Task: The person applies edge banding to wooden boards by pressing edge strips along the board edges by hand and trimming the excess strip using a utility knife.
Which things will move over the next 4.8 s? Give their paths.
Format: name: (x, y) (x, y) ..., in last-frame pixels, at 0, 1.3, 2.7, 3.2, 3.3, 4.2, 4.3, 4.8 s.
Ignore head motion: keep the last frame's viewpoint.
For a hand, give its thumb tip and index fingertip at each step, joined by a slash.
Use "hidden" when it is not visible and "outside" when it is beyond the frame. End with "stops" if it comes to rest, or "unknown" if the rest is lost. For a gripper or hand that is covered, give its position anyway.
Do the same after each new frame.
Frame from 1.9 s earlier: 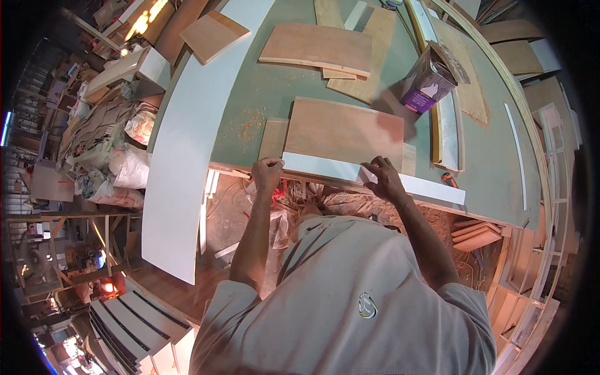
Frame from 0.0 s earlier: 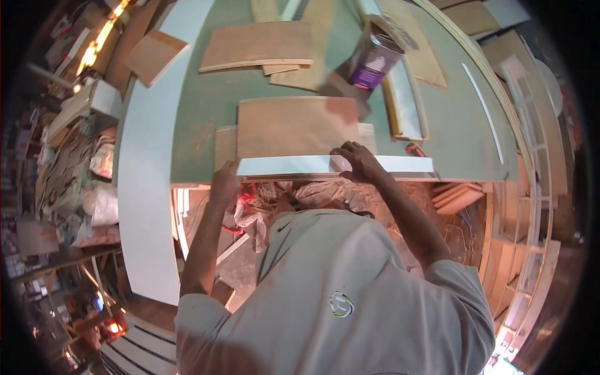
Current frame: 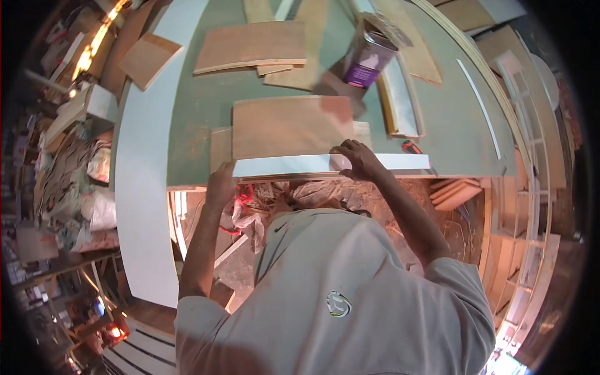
left hand: (240, 179)/(236, 159) (239, 180)/(235, 159) (268, 143)/(249, 127) (271, 136)/(252, 122) (259, 137)/(239, 124) (280, 141)/(262, 125) (280, 144)/(265, 128) (269, 143)/(250, 129)
right hand: (346, 174)/(337, 151) (356, 174)/(352, 153) (323, 155)/(329, 132) (318, 143)/(331, 122) (323, 143)/(337, 122) (295, 146)/(304, 127) (287, 148)/(294, 128) (299, 145)/(309, 126)

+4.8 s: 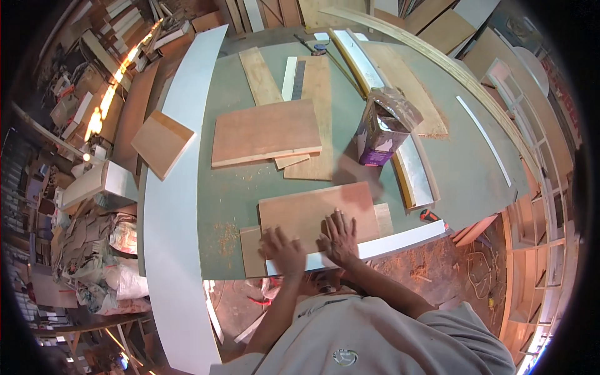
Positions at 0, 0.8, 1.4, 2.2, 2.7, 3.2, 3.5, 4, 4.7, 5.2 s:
plywood board: (317, 218) (317, 218) (317, 218) (313, 215) (305, 241) (289, 257) (290, 258) (289, 264) stops
white edge banding strip: (360, 250) (360, 250) (367, 251) (392, 184) (365, 198) (341, 223) stops
orange and black utility knife: (432, 217) (432, 217) (432, 217) (432, 217) (433, 225) (438, 250) (425, 272) (386, 272) (348, 248) (341, 242)
left hand: (295, 239)/(276, 228) (276, 243)/(254, 235) (324, 276)/(307, 250) (307, 229)/(296, 218) (304, 216)/(280, 224) (293, 226)/(277, 233) (294, 227)/(275, 232) (314, 227)/(304, 221) (320, 208)/(314, 202) (319, 208)/(316, 202)
right hand: (324, 238)/(331, 218) (351, 233)/(365, 209) (384, 253)/(386, 235) (440, 228)/(446, 221) (431, 215)/(432, 216) (432, 255)/(443, 247) (423, 272)/(425, 267) (388, 268)/(382, 270) (345, 249)/(349, 253) (339, 244)/(343, 247)

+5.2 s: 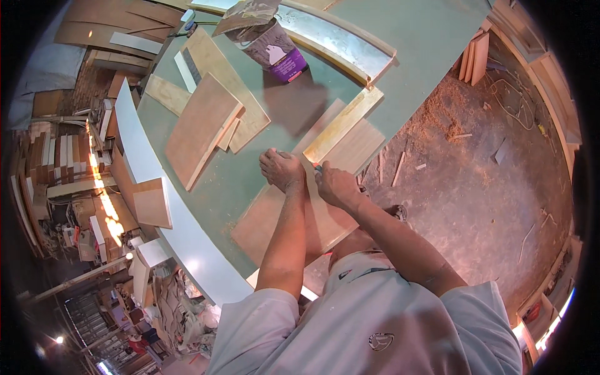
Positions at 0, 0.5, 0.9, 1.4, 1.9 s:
orange and black utility knife: (321, 170) (316, 171) (322, 176) (326, 183) (337, 184)
right hand: (318, 174)/(328, 172) (315, 177)/(325, 173) (323, 183)/(331, 179) (332, 191)/(336, 187) (336, 190)/(344, 187)

